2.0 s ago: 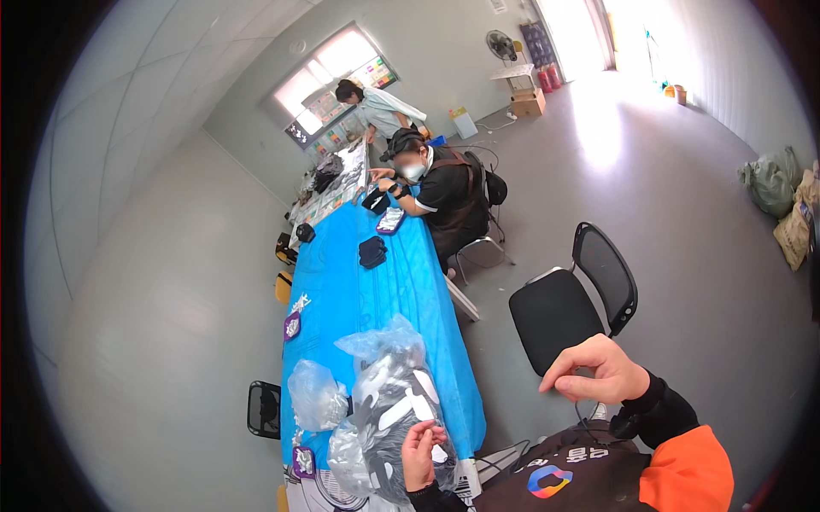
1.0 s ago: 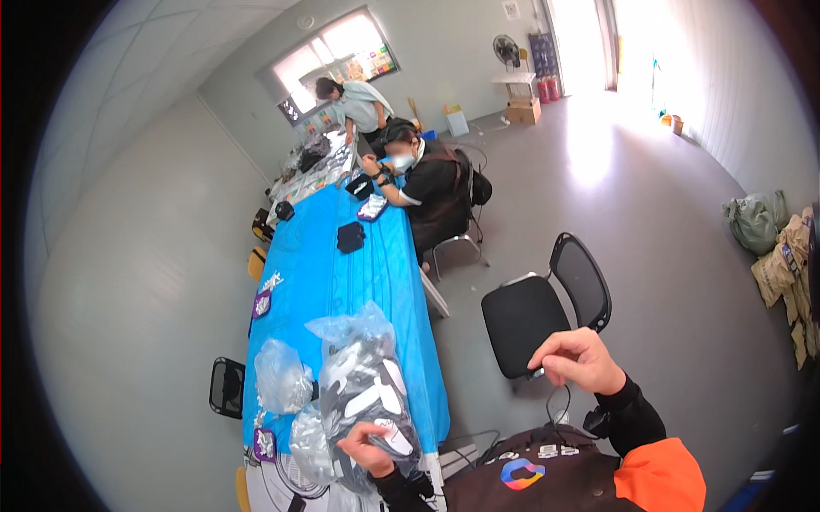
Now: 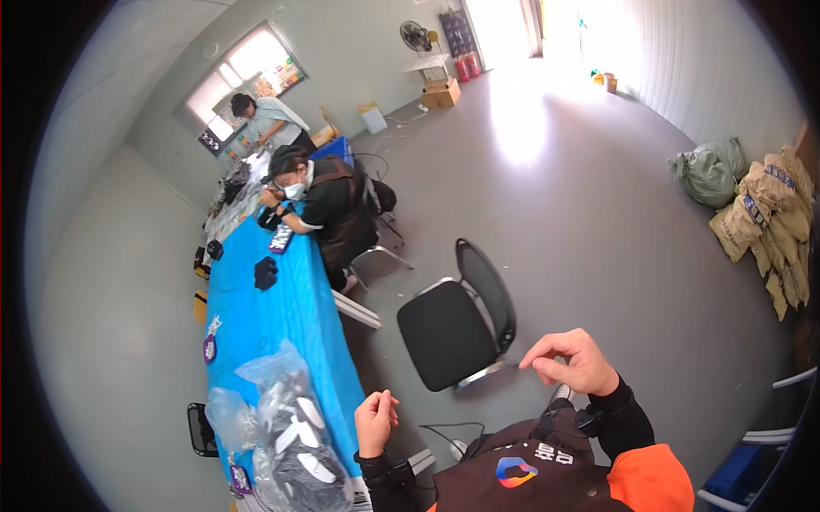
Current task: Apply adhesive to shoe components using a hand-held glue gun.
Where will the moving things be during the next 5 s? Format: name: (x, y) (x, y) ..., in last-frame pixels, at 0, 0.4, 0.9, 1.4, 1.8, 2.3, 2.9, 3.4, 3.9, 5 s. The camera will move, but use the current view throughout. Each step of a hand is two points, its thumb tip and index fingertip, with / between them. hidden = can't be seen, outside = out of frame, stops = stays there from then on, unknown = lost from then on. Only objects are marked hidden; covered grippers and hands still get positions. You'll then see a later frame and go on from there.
left hand: (387, 390)/(396, 404) (513, 289)/(516, 299) (493, 163)/(497, 170) (453, 115)/(458, 118) (413, 101)/(417, 104) (364, 97)/(367, 98) (344, 98)/(347, 99) (328, 105)/(330, 107) (320, 115)/(322, 116) (324, 118)/(327, 120)
right hand: (539, 358)/(528, 363) (644, 236)/(637, 239) (600, 113)/(596, 115) (520, 60)/(518, 62) (448, 48)/(446, 49) (398, 52)/(396, 54) (354, 63)/(354, 64) (334, 73)/(334, 74) (317, 86)/(317, 87) (310, 94)/(310, 96)

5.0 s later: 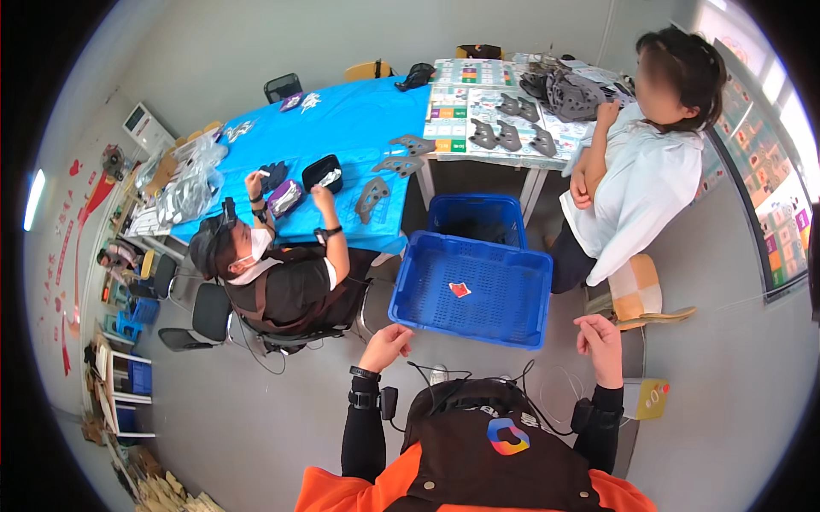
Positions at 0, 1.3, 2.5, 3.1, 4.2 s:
left hand: (410, 333)/(410, 340) (339, 302)/(373, 293) (425, 352)/(435, 335) (424, 301)/(428, 263) (301, 493)/(307, 487)
right hand: (583, 324)/(578, 324) (635, 330)/(626, 320) (544, 444)/(542, 444) outside outside

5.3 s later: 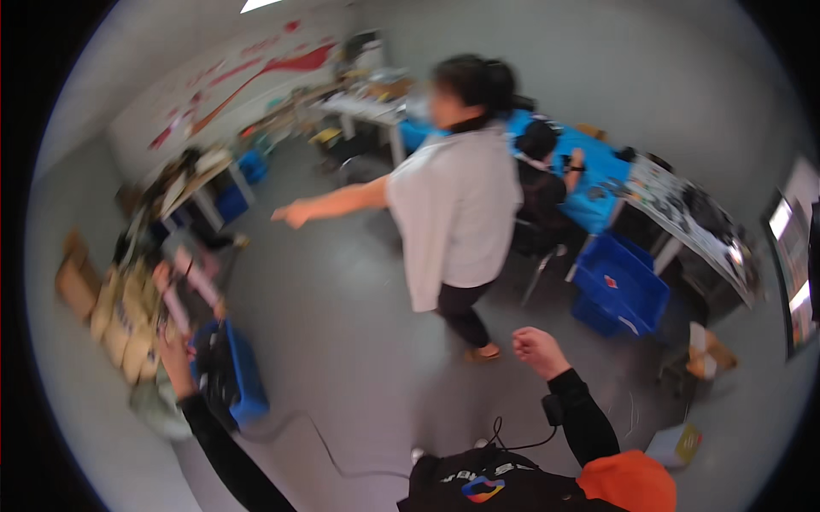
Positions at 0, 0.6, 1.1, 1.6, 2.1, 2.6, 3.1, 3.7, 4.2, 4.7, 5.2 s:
left hand: (159, 341)/(152, 327) (306, 331)/(283, 300) (328, 376)/(327, 357) (323, 393)/(327, 385) (303, 390)/(306, 388) (289, 364)/(293, 362) (254, 287)/(258, 288) (225, 269)/(228, 273) (212, 305)/(216, 308) (235, 236)/(239, 239) (235, 210)/(237, 212)
right hand: (518, 339)/(514, 338) (410, 327)/(496, 294) outside/(283, 510) (421, 453)/(404, 439) (423, 384)/(428, 378) (359, 347)/(365, 348) (339, 290)/(344, 294) (265, 211)/(268, 213) (167, 253)/(166, 252) (159, 298)/(160, 299) (196, 271)/(197, 275)

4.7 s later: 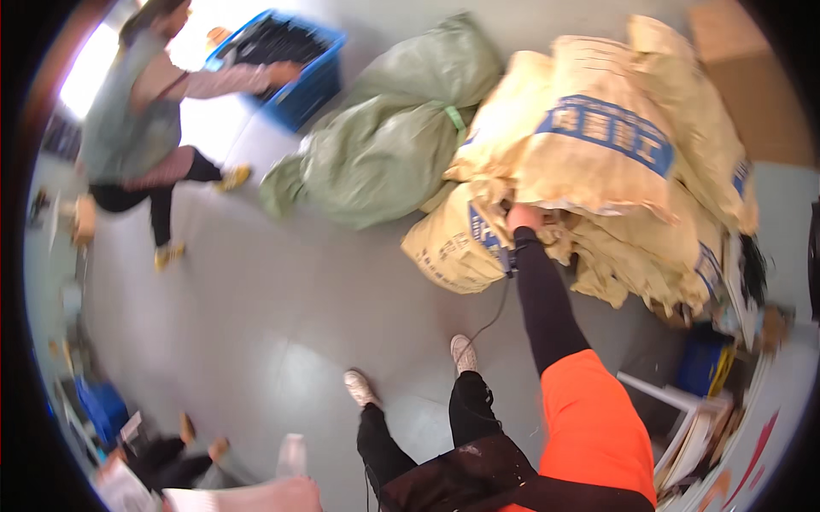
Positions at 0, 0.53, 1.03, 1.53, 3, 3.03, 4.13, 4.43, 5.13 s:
small black shoe piece: hidden (423, 360) (431, 361) (410, 375) outside outside outside outside outside
left hand: (292, 476)/(297, 470) outside/(420, 509) (446, 510)/(447, 506) outside/(440, 508) outside outside outside outside outside
right hand: (514, 211)/(517, 214) (440, 355)/(420, 351) (440, 361)/(424, 360) (424, 366)/(412, 365) unknown

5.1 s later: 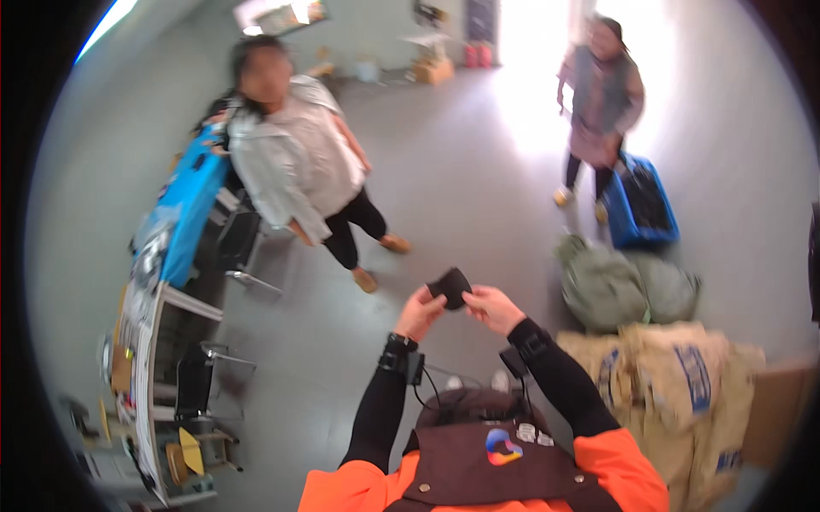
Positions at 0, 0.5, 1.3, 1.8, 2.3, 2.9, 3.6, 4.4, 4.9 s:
small black shoe piece: (450, 288) (540, 370) (603, 377) hidden hidden hidden hidden hidden hidden
left hand: (444, 297)/(446, 286) (414, 336)/(417, 332) (412, 387)/(409, 388) (408, 417)/(404, 419) (429, 409)/(426, 412) (439, 372)/(437, 375) (405, 319)/(405, 323) (401, 200)/(404, 206) (408, 112)/(410, 117)
right hand: (468, 294)/(465, 300) (557, 373)/(553, 385) (604, 384)/(602, 388) (583, 375)/(582, 378) (588, 383)/(591, 382) (576, 411)/(576, 413) (560, 326)/(558, 331) (505, 192)/(508, 198) (489, 122)/(490, 126)

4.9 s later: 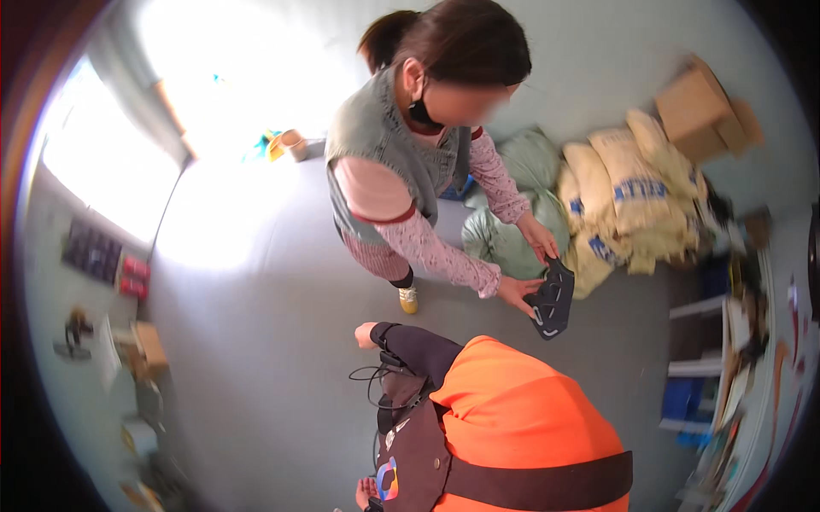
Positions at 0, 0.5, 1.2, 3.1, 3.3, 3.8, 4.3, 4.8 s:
left hand: (351, 475)/(355, 469) (200, 344)/(208, 348) (213, 256)/(216, 264) (209, 492)/(211, 490) (196, 488)/(200, 486) unknown
right hand: (362, 347)/(365, 346) (296, 303)/(299, 303) (275, 385)/(272, 385) (147, 482)/(149, 481) (155, 498)/(156, 497) outside unknown

